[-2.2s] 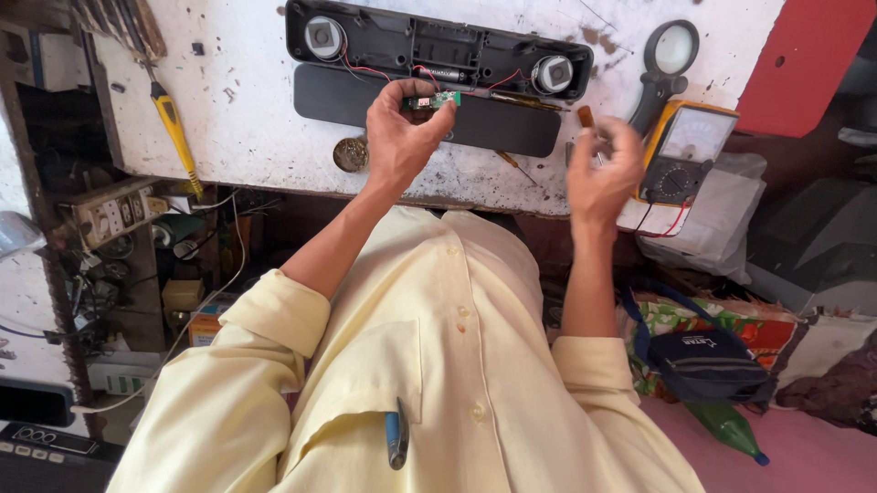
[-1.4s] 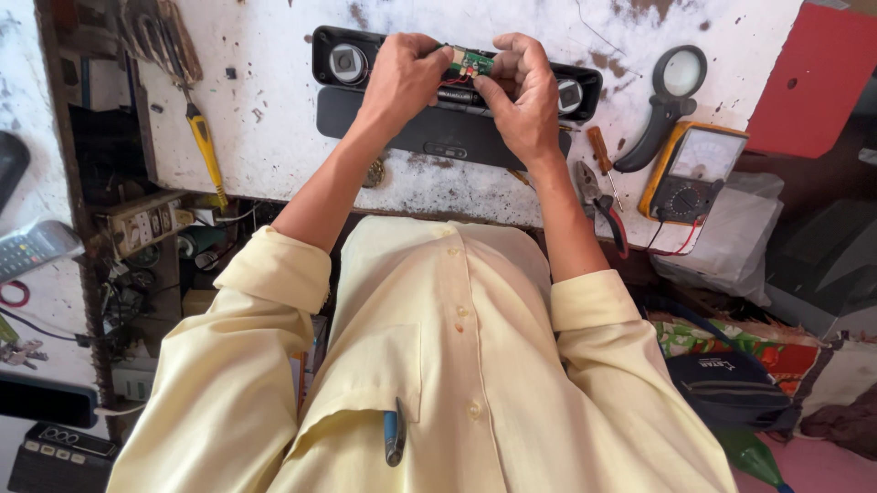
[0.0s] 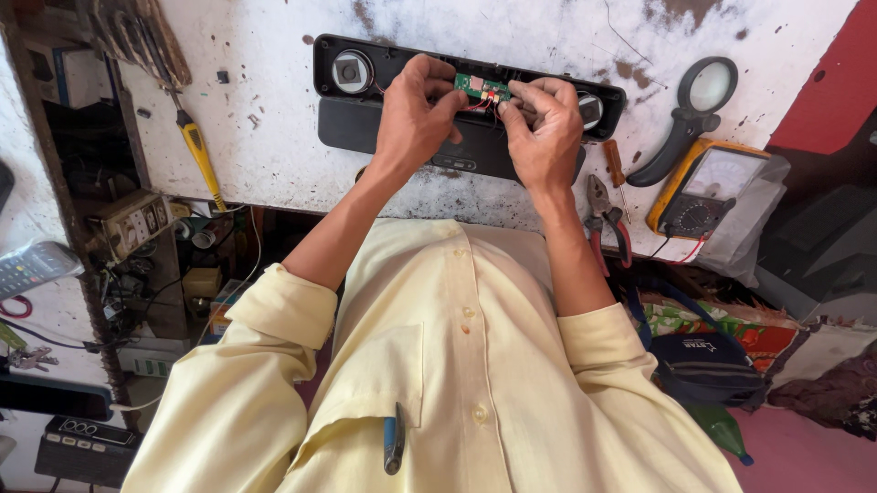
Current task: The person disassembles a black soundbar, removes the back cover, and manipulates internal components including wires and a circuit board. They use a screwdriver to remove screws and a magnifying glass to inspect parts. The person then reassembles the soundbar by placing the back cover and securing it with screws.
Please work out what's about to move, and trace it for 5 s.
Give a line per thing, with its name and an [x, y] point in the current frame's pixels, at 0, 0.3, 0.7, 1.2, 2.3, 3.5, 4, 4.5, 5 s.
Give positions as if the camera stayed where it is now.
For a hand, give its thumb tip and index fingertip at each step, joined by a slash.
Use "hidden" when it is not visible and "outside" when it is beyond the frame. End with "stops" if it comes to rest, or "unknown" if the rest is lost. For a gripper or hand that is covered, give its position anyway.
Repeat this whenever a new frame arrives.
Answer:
small green circuit board: [482, 89] [482, 81] [478, 95] [478, 104] [476, 69] stops
left hand: [462, 92]/[450, 74] [453, 84]/[448, 70] [444, 89]/[450, 81] [442, 99]/[443, 97] [440, 59]/[444, 50] [431, 88]/[417, 86] [431, 85]/[423, 65] [426, 87]/[419, 59] [441, 74]/[441, 65]
right hand: [503, 105]/[513, 83] [503, 96]/[514, 81] [507, 100]/[515, 101] [507, 113]/[513, 113] [511, 76]/[512, 73] [507, 83]/[508, 82] [504, 80]/[504, 80] stops

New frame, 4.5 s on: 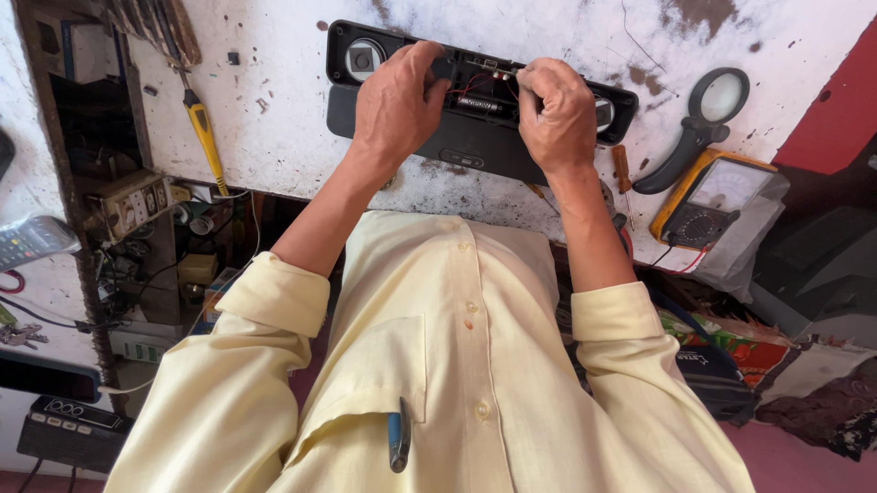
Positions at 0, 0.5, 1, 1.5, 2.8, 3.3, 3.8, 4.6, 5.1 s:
left hand: [441, 83]/[436, 54] [458, 70]/[458, 61] [458, 69]/[456, 64] [455, 68]/[453, 63] [468, 57]/[449, 51] [469, 56]/[451, 44] [461, 61]/[449, 62] [509, 100]/[508, 93] [510, 91]/[508, 83]
right hand: [524, 79]/[519, 79] [518, 81]/[516, 79] [536, 74]/[527, 64] [525, 80]/[516, 70] [512, 73]/[523, 73] [517, 75]/[522, 71] [535, 111]/[540, 97] [525, 99]/[526, 95] [530, 90]/[533, 90]

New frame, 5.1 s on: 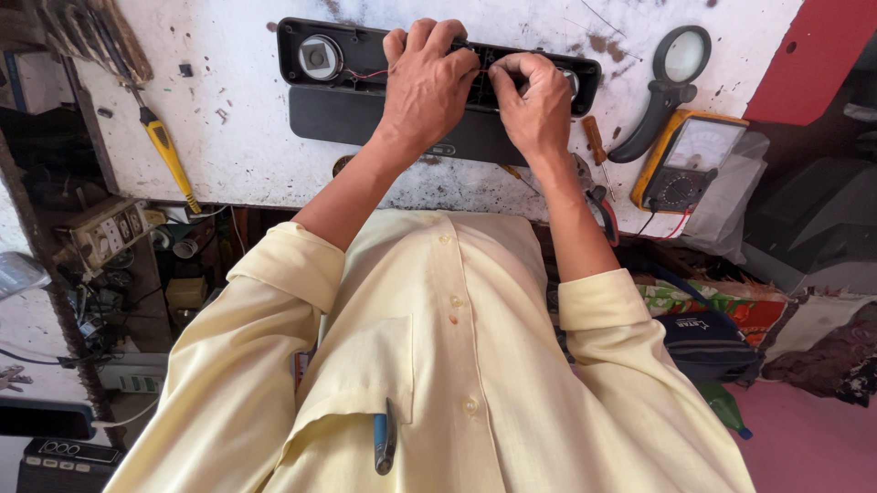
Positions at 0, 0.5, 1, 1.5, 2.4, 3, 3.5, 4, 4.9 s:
left hand: [475, 71]/[472, 63] [472, 70]/[471, 67] [456, 86]/[472, 72] [364, 60]/[385, 35] [412, 128]/[421, 110] [423, 146]/[429, 132] [409, 137]/[417, 121] [410, 117]/[418, 89] [412, 125]/[424, 84]
right hand: [496, 68]/[499, 68] [492, 68]/[495, 65] [494, 63]/[497, 58] [516, 70]/[520, 58] [468, 115]/[473, 99] [465, 113]/[473, 92] [441, 98]/[439, 87] [442, 98]/[444, 84] [442, 90]/[442, 77]

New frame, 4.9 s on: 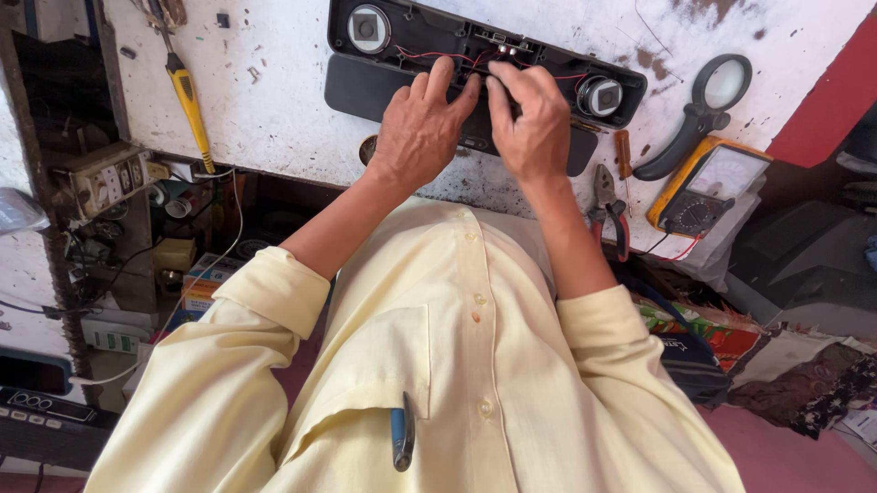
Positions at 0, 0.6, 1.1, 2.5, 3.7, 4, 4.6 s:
left hand: [453, 113]/[474, 73] [450, 118]/[470, 70] [450, 58]/[454, 30] [440, 55]/[441, 58] [476, 77]/[477, 75] [469, 75]/[465, 80] [473, 73]/[465, 74]
right hand: [494, 83]/[496, 69] [480, 51]/[481, 64] [476, 68]/[479, 53] [475, 50]/[475, 42] [483, 118]/[484, 85] [481, 122]/[491, 86] [540, 112]/[539, 100]

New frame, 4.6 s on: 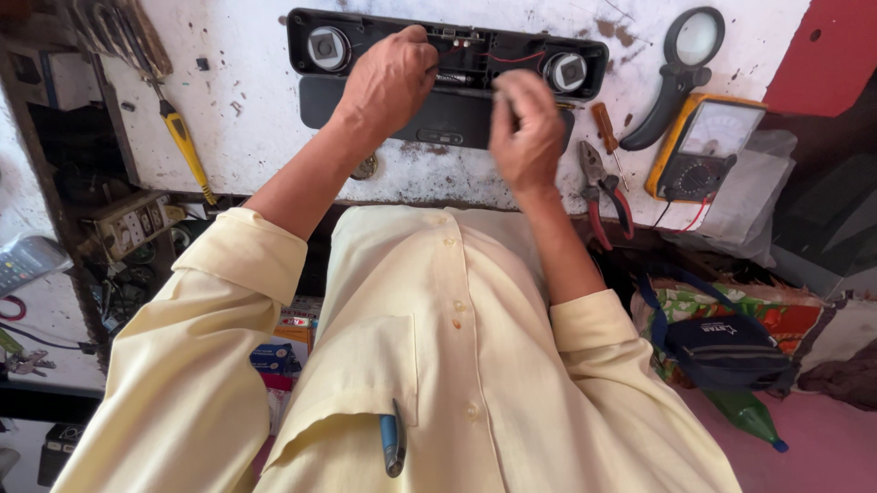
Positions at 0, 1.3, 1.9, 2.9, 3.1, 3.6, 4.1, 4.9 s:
long black soundbar back cover: [437, 115] [439, 109] [424, 42] [212, 115] [232, 106] [297, 51] [464, 63] [457, 53]
left hand: [433, 67]/[426, 70] [307, 99]/[299, 97] [264, 19]/outside [108, 41]/[147, 45] [155, 33]/[195, 46] [248, 6]/outside outside [309, 34]/[293, 26]
right hand: [502, 92]/[499, 80] [551, 125]/[582, 114] [599, 88]/[602, 87] [485, 33]/[491, 32] [483, 34]/[489, 31] outside [623, 64]/[626, 44] [587, 65]/[625, 48]

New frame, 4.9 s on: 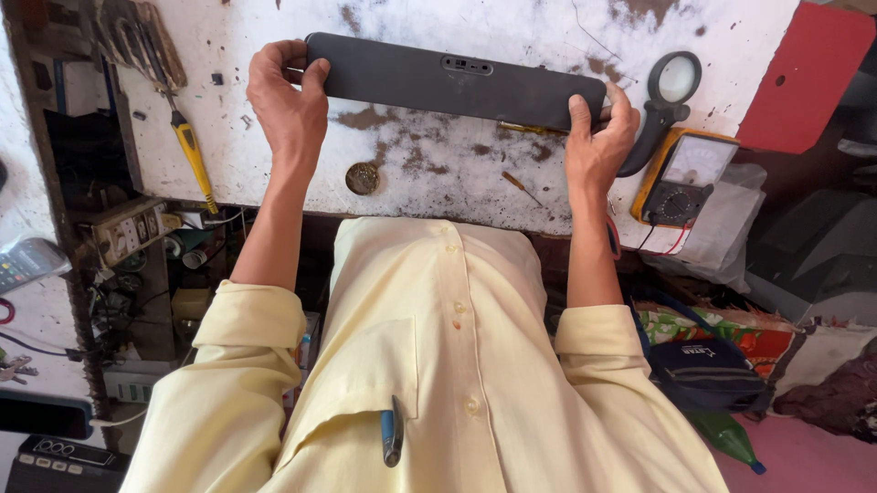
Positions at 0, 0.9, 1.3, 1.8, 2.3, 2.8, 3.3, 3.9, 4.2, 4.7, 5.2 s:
yellow-handled screwdriver: [528, 129] [528, 129] [528, 129] [528, 129] [528, 129] [528, 129] [528, 129] [512, 146] [550, 83] [512, 89] [501, 116]
left hand: [320, 62]/[305, 53] [315, 61]/[300, 51] [344, 62]/[313, 17] [339, 46]/[332, 39] [448, 130]/[447, 47] [447, 120]/[450, 48] [454, 126]/[463, 43] [453, 123]/[454, 46] stops
right hand: [574, 99]/[607, 85] [561, 96]/[603, 76] [564, 94]/[584, 76] [566, 97]/[581, 78] [470, 125]/[497, 54] [469, 126]/[481, 50] [535, 147]/[545, 139] [519, 153]/[525, 142] [522, 81]/[531, 72] [490, 82]/[498, 73] [478, 100]/[484, 95]

